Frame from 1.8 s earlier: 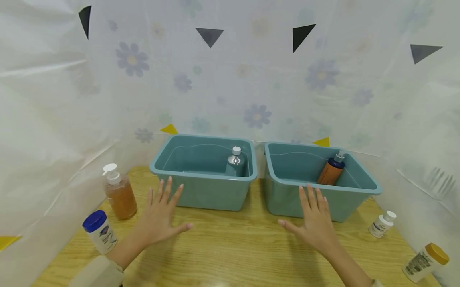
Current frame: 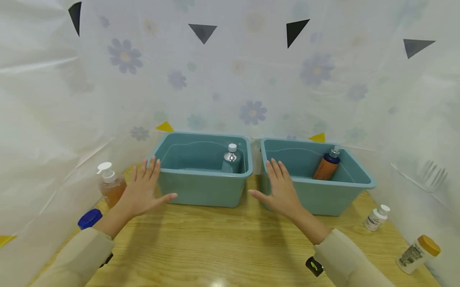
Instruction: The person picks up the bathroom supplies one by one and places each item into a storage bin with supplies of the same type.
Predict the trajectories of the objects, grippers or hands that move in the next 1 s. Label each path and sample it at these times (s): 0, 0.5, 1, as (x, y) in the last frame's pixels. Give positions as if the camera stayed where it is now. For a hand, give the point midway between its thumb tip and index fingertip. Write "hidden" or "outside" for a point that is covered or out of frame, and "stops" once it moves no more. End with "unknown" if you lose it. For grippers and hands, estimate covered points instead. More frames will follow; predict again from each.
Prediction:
left hand: (169, 178) (166, 174) (163, 168)
right hand: (261, 176) (254, 173) (248, 170)

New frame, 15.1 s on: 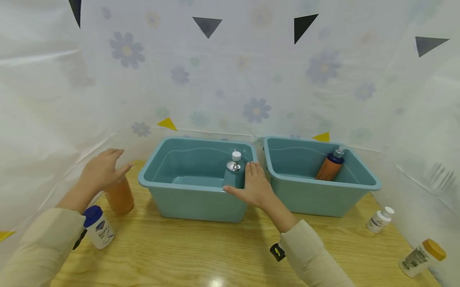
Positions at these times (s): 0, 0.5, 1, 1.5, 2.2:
left hand: (129, 158) (122, 159) (119, 161) stops

